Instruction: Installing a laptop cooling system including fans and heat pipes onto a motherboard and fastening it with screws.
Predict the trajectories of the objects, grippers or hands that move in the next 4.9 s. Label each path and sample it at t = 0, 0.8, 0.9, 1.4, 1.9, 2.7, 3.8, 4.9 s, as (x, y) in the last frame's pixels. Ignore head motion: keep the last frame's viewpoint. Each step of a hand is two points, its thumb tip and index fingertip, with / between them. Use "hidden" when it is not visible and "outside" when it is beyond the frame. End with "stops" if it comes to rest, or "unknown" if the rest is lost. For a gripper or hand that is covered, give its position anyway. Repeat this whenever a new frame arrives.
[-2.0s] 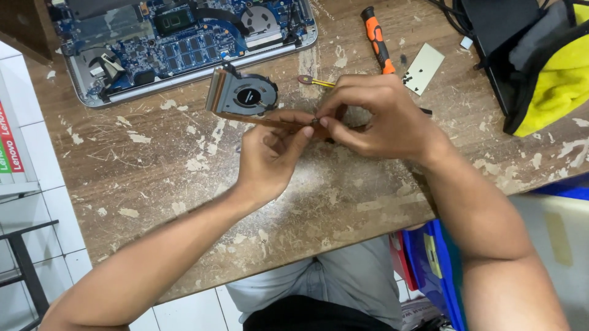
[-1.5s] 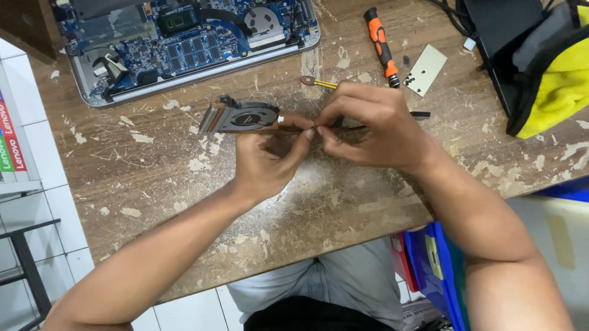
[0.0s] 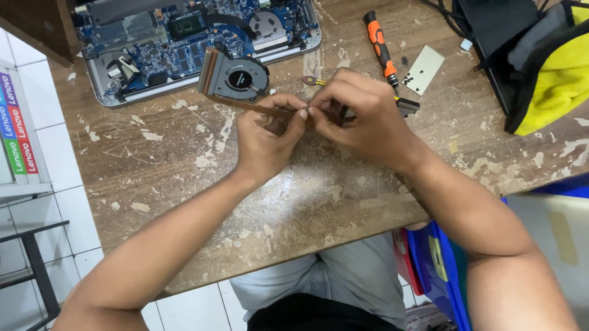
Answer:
heat pipe assembly with two fans: (299, 114) (305, 114) (305, 114) (293, 123) (295, 129) (293, 119) (333, 115) (304, 102)
left hand: (305, 112)/(305, 108) (289, 110)/(290, 106) (291, 112)/(291, 107) (314, 127)/(312, 118) (315, 131)/(310, 124) (313, 122)/(308, 116) (310, 123)/(315, 111) (272, 104)/(271, 97)
right hand: (311, 108)/(316, 110) (329, 121)/(327, 117) (330, 119)/(327, 115) (326, 121)/(325, 118) (322, 123)/(323, 122) (323, 117)/(322, 115) (334, 125)/(327, 115) (396, 73)/(384, 66)

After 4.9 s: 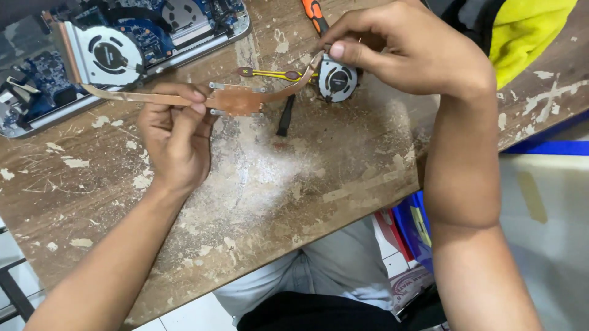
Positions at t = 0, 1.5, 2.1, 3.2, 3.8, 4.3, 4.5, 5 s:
heat pipe assembly with two fans: (236, 100) (214, 105) (229, 102) (243, 93) (215, 113) (204, 129) (202, 128) (189, 137)
left hand: (202, 107)/(195, 101) (249, 127)/(202, 82) (245, 119)/(216, 102) (225, 111)/(224, 115) (224, 123)/(211, 91) (243, 123)/(232, 99) (238, 118)/(226, 116) (235, 127)/(222, 127)
right hand: (332, 53)/(320, 46) (298, 68)/(294, 61) (315, 53)/(309, 40) (324, 47)/(320, 37) (301, 65)/(292, 54) (325, 45)/(340, 75) (347, 121)/(361, 112) (332, 137)/(326, 127)

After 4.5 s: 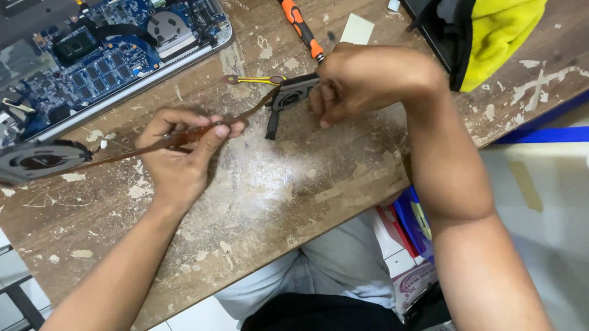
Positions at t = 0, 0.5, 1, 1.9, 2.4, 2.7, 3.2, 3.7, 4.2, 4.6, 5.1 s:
heat pipe assembly with two fans: (189, 137) (176, 147) (180, 156) (162, 124) (161, 125) (142, 142) (145, 144) (139, 142) (142, 134) (158, 135) (158, 131)
left hand: (223, 125)/(211, 124) (220, 135)/(207, 135) (226, 154)/(205, 153) (193, 120)/(152, 82) (197, 118)/(200, 103) (221, 127)/(216, 117) (222, 117)/(223, 112) (219, 110)/(219, 115) (217, 122)/(214, 106) (247, 136)/(240, 106) (241, 129)/(237, 110)
right hand: (333, 122)/(346, 112) (320, 139)/(314, 129) (322, 127)/(326, 115) (260, 95)/(263, 91) (244, 78)/(251, 73) (230, 98)/(236, 92) (221, 102)/(226, 97) (211, 105)/(219, 98) (234, 104)/(237, 93) (244, 123)/(241, 110) (241, 125)/(235, 113)

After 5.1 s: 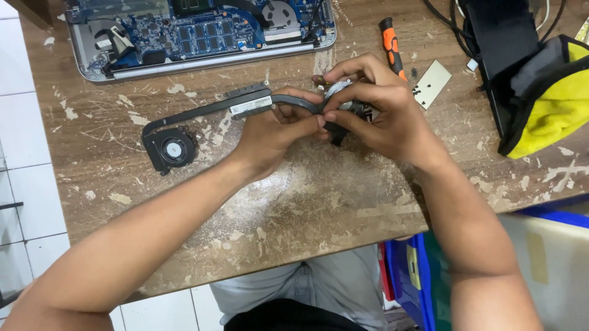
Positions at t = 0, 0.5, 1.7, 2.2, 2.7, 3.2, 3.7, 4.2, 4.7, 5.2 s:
orange and black screwdriver: (392, 49) (392, 49) (419, 52) (403, 56) (395, 60) (396, 58) (399, 64) (404, 62) (404, 81) (420, 75)
left hand: (321, 123)/(321, 105) (319, 119)/(315, 104) (317, 122)/(312, 107) (318, 122)/(311, 105) (315, 123)/(306, 103) (314, 122)/(310, 105) (311, 115)/(314, 107) (310, 112)/(315, 105) (310, 111)/(313, 104) (314, 127)/(313, 106)
right hand: (326, 119)/(329, 106) (326, 121)/(328, 108) (421, 31)/(435, 51) (375, 79)/(390, 61) (368, 83)/(385, 61) (373, 76)/(386, 58) (376, 82)/(394, 58) (377, 80)/(395, 59) (373, 94)/(396, 74) (383, 91)/(409, 61)

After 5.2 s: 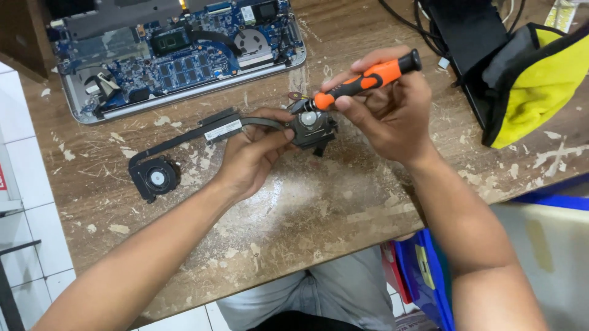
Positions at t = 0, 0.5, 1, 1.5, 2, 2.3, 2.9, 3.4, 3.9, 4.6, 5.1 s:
orange and black screwdriver: (363, 83) (354, 97) (322, 121) (315, 124) (314, 124) (302, 132) (302, 133) (299, 134) (276, 144) stops
left hand: (290, 138)/(286, 120) (291, 138)/(288, 121) (304, 144)/(299, 119) (303, 140)/(299, 120) (302, 140)/(299, 122) (304, 139)/(299, 119) (301, 136)/(291, 112) (299, 133)/(288, 116) (294, 129)/(279, 115) stops
right hand: (339, 100)/(357, 70) (334, 115)/(399, 66) (323, 132)/(362, 91) (320, 133)/(353, 98) (314, 133)/(337, 101) (307, 143)/(315, 124) (310, 138)/(312, 136) (308, 136)/(295, 134) (284, 139)/(263, 151) (293, 143)/(267, 150) (288, 148)/(267, 151)

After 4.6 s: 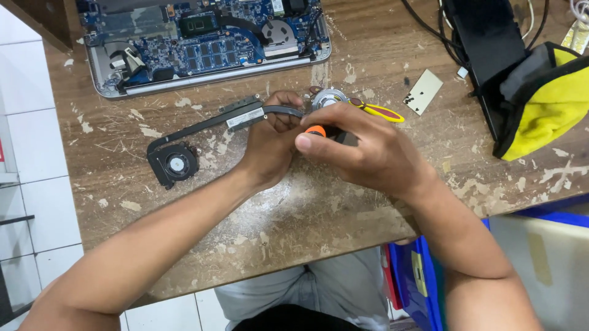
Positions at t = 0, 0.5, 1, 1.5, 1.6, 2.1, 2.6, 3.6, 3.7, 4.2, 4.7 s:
orange and black screwdriver: (315, 131) (313, 133) (418, 44) (364, 65) stops
left hand: (315, 124)/(299, 105) (310, 127)/(300, 107) (313, 138)/(306, 113) (322, 147)/(311, 113) (322, 146)/(312, 114) (310, 121)/(314, 107) (303, 112)/(311, 112) (326, 133)/(319, 117) (327, 133)/(323, 124) (322, 137)/(318, 134) (319, 139)/(309, 139)
right hand: (319, 137)/(297, 141) (314, 141)/(298, 141) (400, 67)/(461, 13) (370, 80)/(368, 64) (363, 71)/(365, 64) (328, 125)/(317, 100) (332, 124)/(320, 96) (331, 128)/(321, 99) (330, 129)/(320, 99) (328, 126)/(322, 99) (323, 125)/(318, 98)

